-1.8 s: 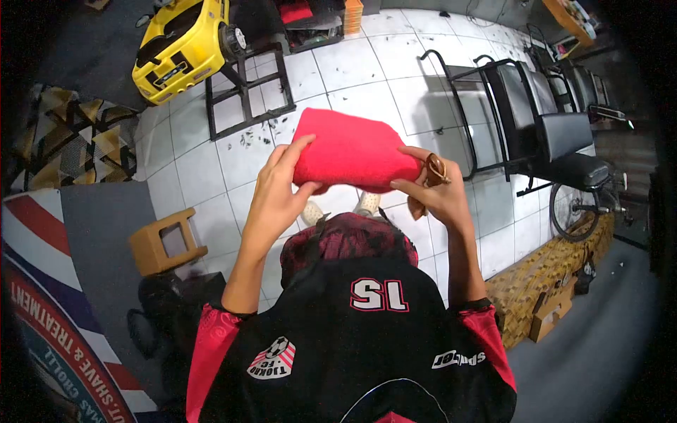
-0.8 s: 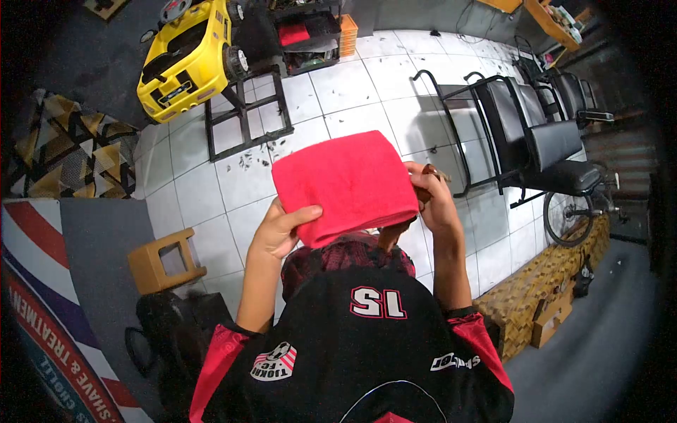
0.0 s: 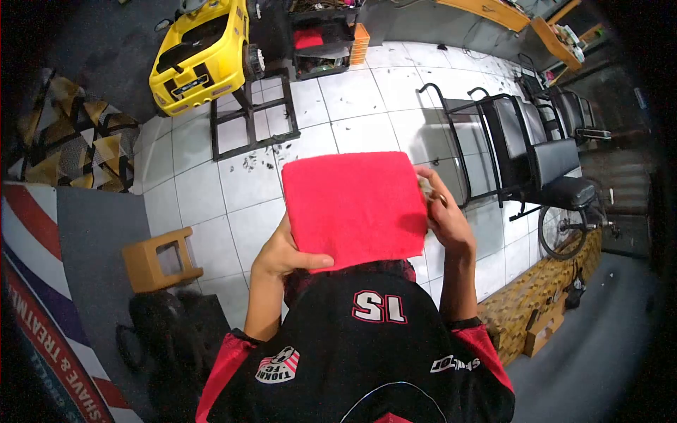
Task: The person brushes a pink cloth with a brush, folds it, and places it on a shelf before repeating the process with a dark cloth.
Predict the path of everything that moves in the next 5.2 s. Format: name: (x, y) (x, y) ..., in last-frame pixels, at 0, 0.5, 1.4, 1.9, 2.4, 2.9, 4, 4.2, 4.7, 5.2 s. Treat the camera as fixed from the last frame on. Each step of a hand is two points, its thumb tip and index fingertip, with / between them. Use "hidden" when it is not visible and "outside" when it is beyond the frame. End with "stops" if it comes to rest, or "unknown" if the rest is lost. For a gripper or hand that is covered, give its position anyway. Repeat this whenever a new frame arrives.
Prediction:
pink cloth: (354, 209) (330, 216) (368, 101) (382, 77) (353, 49) (334, 32) (312, 42) (316, 39) (314, 47) (310, 41)
wooden brush: (417, 219) (408, 209) (431, 148) (439, 92) (394, 56) (338, 38) (336, 54) (337, 53) (336, 60) (335, 38)
left hand: (330, 265)/(322, 195) (312, 248)/(282, 197) (365, 115)/(360, 101) (375, 79)/(368, 76) (342, 45)/(343, 53) (320, 31)/(316, 32) (302, 44)/(302, 40) (313, 40)/(311, 34) (319, 40)/(310, 34) (326, 44)/(321, 35)
right hand: (423, 206)/(412, 181) (373, 221)/(381, 207) (403, 111)/(394, 115) (418, 74)/(418, 75) (380, 42)/(386, 50) (348, 29)/(349, 34) (327, 41)/(328, 42) (323, 40)/(327, 39) (322, 46)/(325, 43) (333, 39)/(338, 40)

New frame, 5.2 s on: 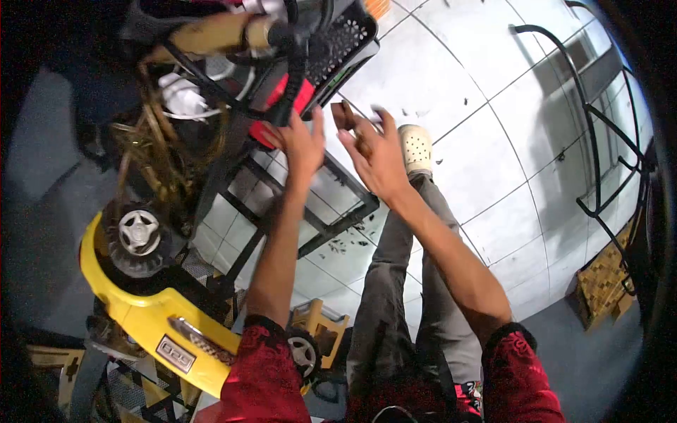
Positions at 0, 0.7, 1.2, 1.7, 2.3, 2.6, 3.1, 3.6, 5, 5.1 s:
wooden brush: (344, 116) outside hidden hidden hidden hidden outside outside hidden hidden
dark navy cloth: (112, 33) (112, 33) (112, 33) hidden hidden outside outside outside outside outside
left hand: (322, 112)/(282, 92) (409, 398)/(388, 365) unknown
right hand: (344, 138)/(355, 114) outside unknown

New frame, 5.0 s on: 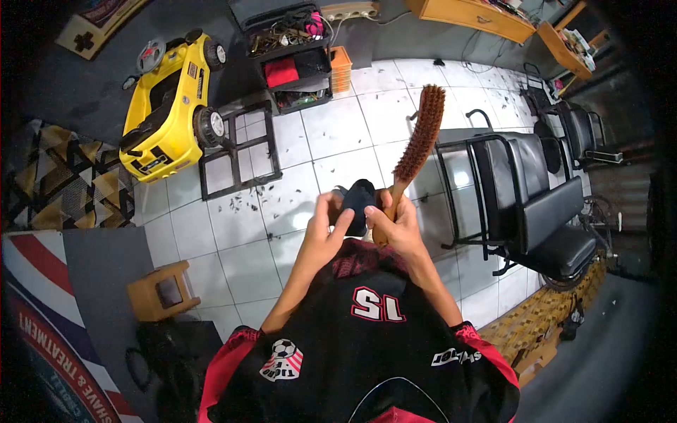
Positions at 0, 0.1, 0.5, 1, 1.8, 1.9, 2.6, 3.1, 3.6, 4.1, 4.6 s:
wooden brush: (418, 148) (425, 142) (479, 176) (388, 216) (383, 206) (392, 224) (379, 220) (380, 150) (380, 217) (325, 168) (356, 177)
dark navy cloth: (358, 205) (365, 202) (390, 202) (426, 160) (411, 177) (392, 189) (373, 197) (367, 202) (318, 229) (323, 185) (319, 189)
left hand: (347, 207)/(345, 209) (357, 216)/(351, 218) (368, 176)/(373, 182) (386, 124)/(378, 114) (342, 163)/(327, 138) (314, 172)/(306, 148) (299, 189)/(289, 158) (335, 159)/(336, 144) (247, 181)/(241, 160) (325, 205)/(262, 134) (308, 220)/(248, 144)
right hand: (367, 211)/(384, 207) (376, 204)/(390, 201) (457, 216)/(427, 206) (393, 234)/(394, 231) (396, 217)/(394, 219) (397, 227)/(399, 231) (389, 225)/(400, 231) (395, 192)/(385, 208) (389, 224)/(396, 228) (358, 202)/(349, 207) (369, 191)/(371, 205)

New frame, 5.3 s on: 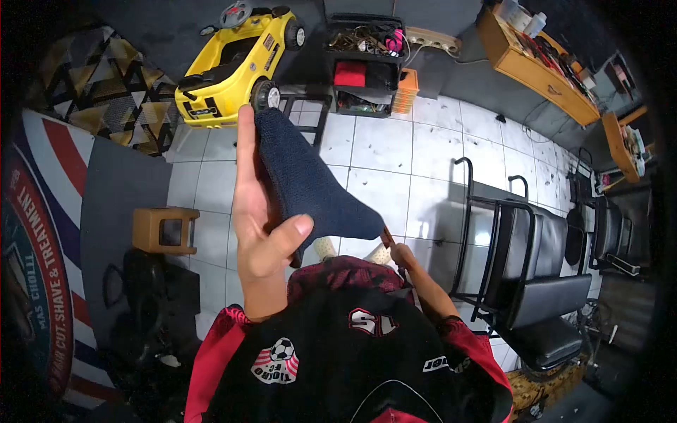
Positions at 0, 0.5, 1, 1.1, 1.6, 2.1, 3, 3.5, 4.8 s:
wooden brush: (388, 238) (368, 159) (384, 228) (378, 194) (359, 199) (377, 175) (379, 163) (375, 237) (363, 157)
dark navy cloth: (312, 185) (342, 177) (328, 151) (338, 148) (286, 173) (327, 193) (327, 176) (305, 151) (316, 156)
left hand: (307, 215)/(250, 113) (347, 200)/(297, 103) (319, 179)/(248, 80) (333, 174)/(277, 84) (267, 224)/(240, 85) (342, 207)/(300, 137) (335, 178)/(288, 117) (298, 149)/(226, 81) (322, 169)/(248, 113)
right hand: (388, 241)/(390, 251) (388, 204)/(370, 218) (389, 234)/(388, 251) (386, 211)/(383, 228) (371, 228)/(374, 240) (388, 207)/(377, 225) (390, 193)/(381, 211) (379, 249)/(383, 247) (380, 198)/(369, 213)

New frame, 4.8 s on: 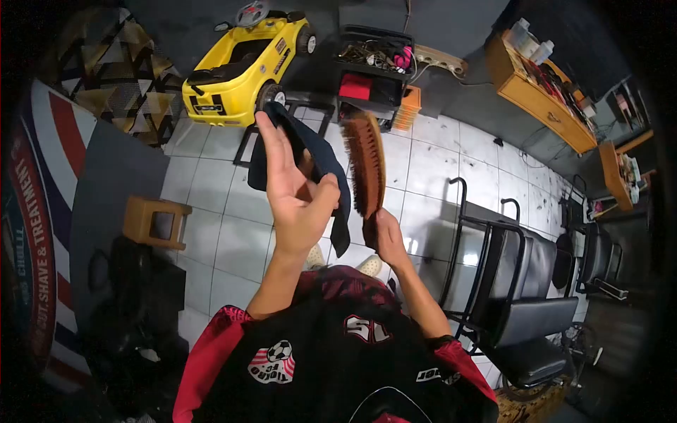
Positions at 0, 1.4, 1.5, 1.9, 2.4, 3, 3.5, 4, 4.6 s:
wooden brush: (366, 169) (361, 249) (371, 239) (366, 173) (353, 239) (362, 253) (349, 248) (359, 226) (370, 213)
dark navy cloth: (315, 164) (319, 172) (325, 179) (343, 156) (329, 235) (333, 244) (333, 244) (338, 235) (335, 240)
left hand: (332, 176)/(265, 113) (310, 165)/(250, 107) (311, 168)/(254, 112) (364, 178)/(309, 104) (334, 174)/(332, 121) (325, 250)/(321, 245) (314, 238)/(298, 238) (336, 250)/(339, 247) (327, 243)/(332, 228)
right hand: (379, 210)/(366, 224) (371, 258)/(373, 262) (377, 250)/(380, 257) (363, 220)/(370, 196) (360, 260)/(364, 247) (366, 272)/(373, 260) (344, 258)/(346, 263) (344, 248)/(357, 236) (374, 253)/(379, 243)

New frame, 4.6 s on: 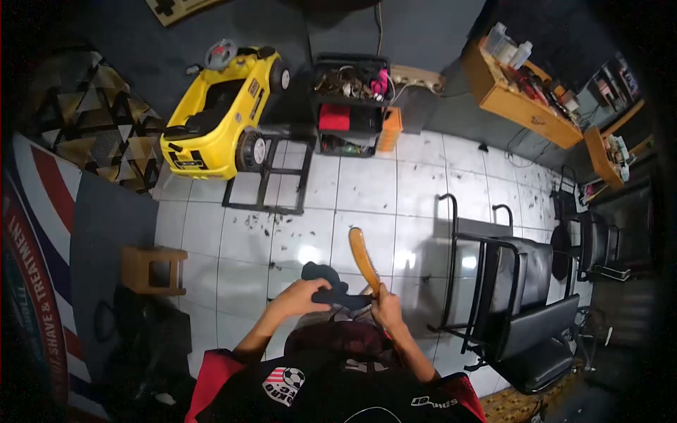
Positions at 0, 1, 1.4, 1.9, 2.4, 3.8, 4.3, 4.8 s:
wooden brush: (364, 262) (394, 234) (377, 256) (433, 205) (353, 283) (377, 259) (361, 264) (369, 248)
dark navy cloth: (333, 290) (354, 272) (350, 240) (344, 263) (355, 267) (335, 264) (323, 272) (337, 275)
left hand: (326, 305)/(329, 290) (314, 252)/(324, 245) (312, 285)/(326, 276) (301, 234)/(311, 219) (305, 290)/(312, 287) (330, 247)/(331, 242) (311, 259)/(323, 257) (323, 258)/(322, 248)
right hand: (372, 300)/(376, 290) (401, 269)/(402, 265) (401, 288)/(397, 281) (412, 256)/(409, 246) (377, 313)/(374, 305) (374, 295)/(370, 296) (369, 294)/(366, 296) (368, 295)/(368, 287)

